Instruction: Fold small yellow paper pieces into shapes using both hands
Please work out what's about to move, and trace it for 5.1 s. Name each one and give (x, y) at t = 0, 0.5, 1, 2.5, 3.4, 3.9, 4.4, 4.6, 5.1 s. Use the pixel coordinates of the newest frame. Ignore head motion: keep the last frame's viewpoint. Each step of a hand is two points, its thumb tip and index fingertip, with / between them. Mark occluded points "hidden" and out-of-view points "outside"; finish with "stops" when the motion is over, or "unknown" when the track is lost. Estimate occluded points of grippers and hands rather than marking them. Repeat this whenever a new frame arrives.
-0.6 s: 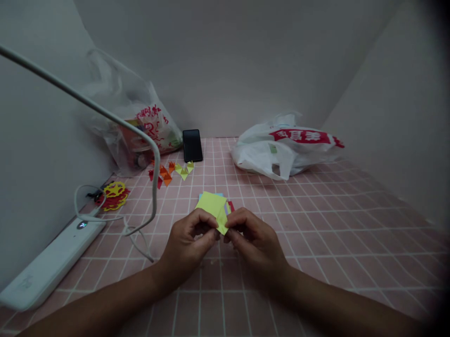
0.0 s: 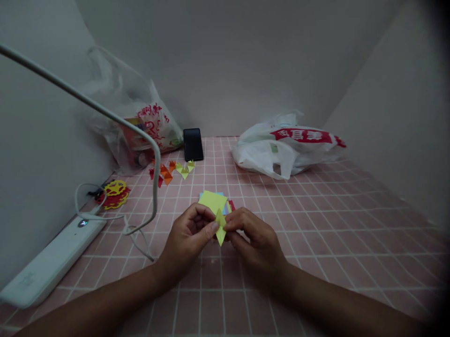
left hand: (219, 224)/(212, 220) (226, 227)/(220, 221) (228, 233)/(222, 237) (220, 220)/(217, 233) (221, 223)/(218, 237) (221, 222)/(217, 224) (217, 217)/(214, 222) (218, 218)/(213, 224) (219, 220)/(213, 227)
right hand: (230, 231)/(226, 236) (226, 222)/(230, 228) (225, 219)/(230, 227) (223, 221)/(230, 231) (224, 225)/(230, 237) (227, 217)/(230, 226) (222, 223)/(230, 230) (221, 223)/(228, 228) (216, 231)/(222, 230)

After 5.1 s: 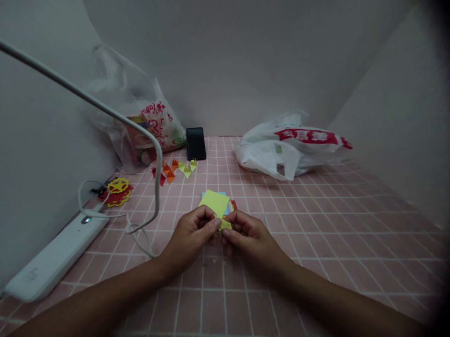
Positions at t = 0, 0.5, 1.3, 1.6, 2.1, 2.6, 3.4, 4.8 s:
folded yellow paper piece: (224, 225) (224, 221) (226, 228) (226, 229) (223, 234) (221, 236) (218, 237) (227, 232)
left hand: (222, 220)/(216, 227) (228, 225)/(220, 230) (227, 223)/(221, 233) (227, 224)/(221, 231) (225, 222)/(219, 230) (222, 220)/(218, 228) (211, 204)/(218, 218) (228, 224)/(223, 233)
right hand: (220, 230)/(225, 230) (221, 227)/(227, 226) (228, 219)/(231, 231) (226, 220)/(230, 230) (223, 225)/(227, 236) (221, 227)/(226, 239) (219, 231)/(227, 242) (226, 221)/(230, 231)

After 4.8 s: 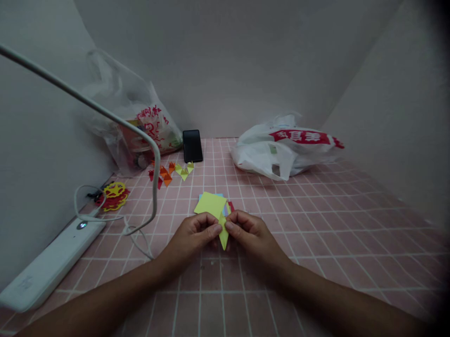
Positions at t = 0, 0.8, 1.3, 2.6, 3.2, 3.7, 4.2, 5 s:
folded yellow paper piece: (224, 233) (224, 236) (224, 238) (220, 229) (222, 230) (224, 228) (223, 223) (223, 223)
right hand: (223, 222)/(226, 232) (224, 221)/(227, 231) (225, 225)/(229, 235) (223, 224)/(224, 235) (225, 222)/(227, 235) (226, 220)/(228, 233) (223, 222)/(227, 232) (229, 215)/(229, 225)

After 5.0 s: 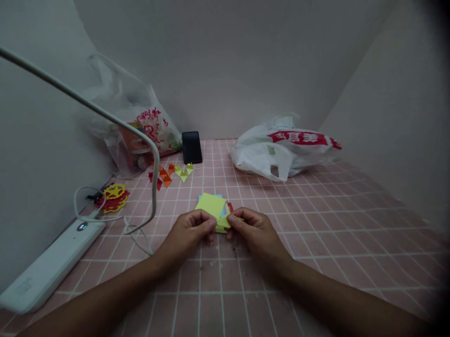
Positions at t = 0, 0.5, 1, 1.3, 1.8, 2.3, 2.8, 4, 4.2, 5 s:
left hand: (218, 220)/(214, 229) (220, 221)/(215, 231) (221, 223)/(213, 229) (219, 222)/(211, 229) (217, 219)/(208, 226) (218, 219)/(212, 228) (218, 219)/(211, 229) (220, 224)/(215, 234) (220, 224)/(216, 234) (217, 229)/(217, 234)
right hand: (227, 215)/(228, 225) (225, 219)/(223, 231) (225, 218)/(224, 233) (225, 216)/(227, 233) (225, 216)/(228, 220) (227, 216)/(228, 229) (224, 224)/(228, 227) (219, 229)/(223, 230) (219, 229)/(225, 230) (220, 229)/(224, 235)

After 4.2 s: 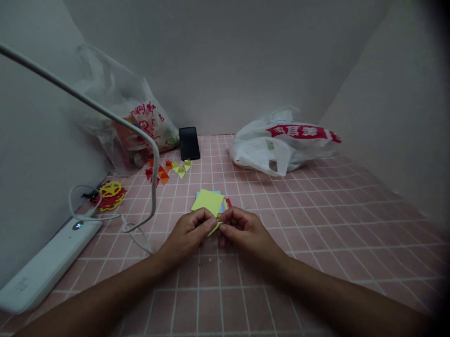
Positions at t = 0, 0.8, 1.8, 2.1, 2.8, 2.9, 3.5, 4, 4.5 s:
folded yellow paper piece: (214, 227) (215, 224) (212, 236) (216, 226) (218, 222) stops
left hand: (218, 220)/(214, 230) (215, 226)/(215, 230) (220, 227)/(215, 230) (223, 231)/(217, 230) (221, 223)/(216, 216) (219, 222)/(214, 213) (215, 219)/(211, 207) (218, 219)/(216, 222) (213, 215)/(210, 219)
right hand: (217, 225)/(222, 227) (218, 225)/(221, 232) (217, 224)/(223, 232) (219, 220)/(224, 229) (223, 214)/(226, 226) (223, 212)/(226, 225) (223, 214)/(225, 228) (221, 216)/(226, 227) (220, 217)/(225, 225)

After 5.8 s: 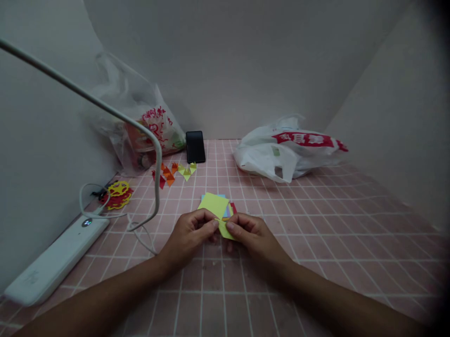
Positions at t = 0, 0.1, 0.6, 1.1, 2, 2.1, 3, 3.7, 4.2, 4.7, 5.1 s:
folded yellow paper piece: (224, 228) (224, 228) (224, 229) (225, 233) (226, 238) (226, 237) (220, 227) (218, 225) stops
left hand: (221, 221)/(220, 229) (221, 222)/(221, 228) (220, 223)/(219, 225) (221, 223)/(222, 228) (223, 225)/(217, 234) (222, 221)/(218, 232) (219, 217)/(216, 224) (224, 223)/(218, 227) (217, 215)/(213, 222) (223, 223)/(218, 228) (222, 219)/(214, 225)
right hand: (225, 222)/(228, 236) (225, 222)/(228, 234) (224, 222)/(227, 236) (222, 226)/(226, 235) (222, 230)/(228, 240) (222, 229)/(227, 240) (223, 228)/(227, 236) (222, 226)/(229, 235) (228, 216)/(230, 228) (226, 221)/(233, 232) (226, 223)/(229, 225)

